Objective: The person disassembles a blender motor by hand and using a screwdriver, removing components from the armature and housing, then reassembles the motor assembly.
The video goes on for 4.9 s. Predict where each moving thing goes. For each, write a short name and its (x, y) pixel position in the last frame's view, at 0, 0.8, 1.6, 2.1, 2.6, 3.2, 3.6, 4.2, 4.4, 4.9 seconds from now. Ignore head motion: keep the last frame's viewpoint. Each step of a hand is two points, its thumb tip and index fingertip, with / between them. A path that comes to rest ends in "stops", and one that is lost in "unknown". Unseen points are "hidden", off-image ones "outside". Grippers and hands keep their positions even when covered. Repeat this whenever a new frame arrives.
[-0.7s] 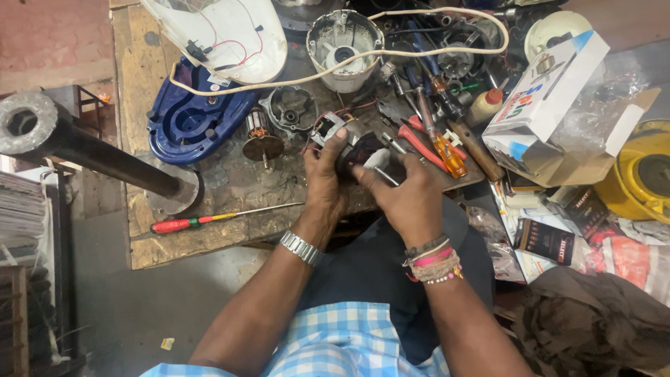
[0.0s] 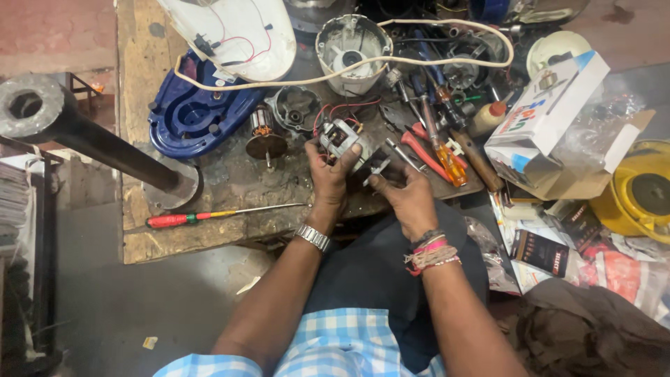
grey motor housing with stator and red wires: (347, 143) (346, 144) (343, 143) (342, 142) (343, 143) (345, 143) (343, 142) (349, 137) (376, 118) (384, 87)
armature with white fan: (374, 167) (372, 167) (372, 166) (369, 164) (370, 166) (373, 167) (372, 168) (379, 164) (385, 159) (388, 151)
left hand: (356, 148)/(331, 135) (360, 152)/(328, 137) (355, 148)/(328, 137) (352, 147)/(327, 137) (353, 149)/(327, 137) (358, 151)/(329, 138) (357, 150)/(327, 138) (365, 145)/(336, 131) (393, 136)/(354, 100) (404, 116)/(361, 62)
right hand: (371, 179)/(380, 164) (386, 165)/(372, 175) (392, 156)/(374, 169) (385, 156)/(371, 171) (379, 166)/(372, 176) (375, 178)/(375, 172) (366, 191)/(378, 160) (377, 175)/(385, 158) (393, 170)/(388, 155) (390, 174)/(395, 146)

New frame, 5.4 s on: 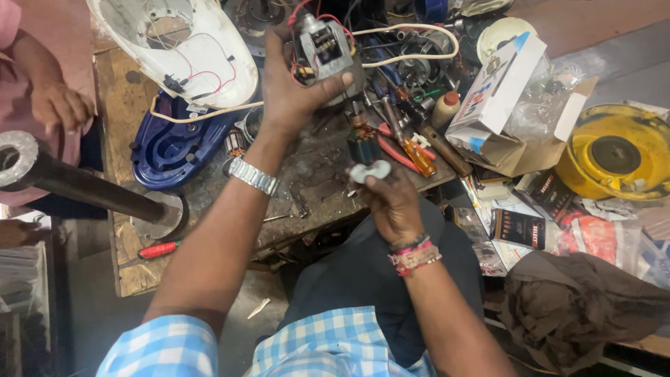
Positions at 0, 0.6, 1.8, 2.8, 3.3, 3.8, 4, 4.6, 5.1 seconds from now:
grey motor housing with stator and red wires: (328, 58) (344, 121) (334, 124) stops
armature with white fan: (364, 149) (406, 143) (353, 160) (329, 179) (326, 181) (324, 178) (324, 179) (328, 180) (347, 181)
left hand: (349, 79)/(301, 34) (364, 143)/(326, 111) (372, 170)/(362, 144) (342, 195)/(320, 162) (341, 197)/(314, 166) (340, 195)/(316, 168) (339, 195)/(314, 170) (342, 198)/(318, 167) (264, 209)/(260, 186)
right hand: (369, 179)/(373, 158) (404, 177)/(411, 152) (364, 196)/(376, 160) (397, 175)/(402, 161) (359, 165)/(353, 158) (364, 168)/(358, 159) (364, 163)/(364, 157) (345, 183)/(355, 154) (340, 196)/(347, 161)

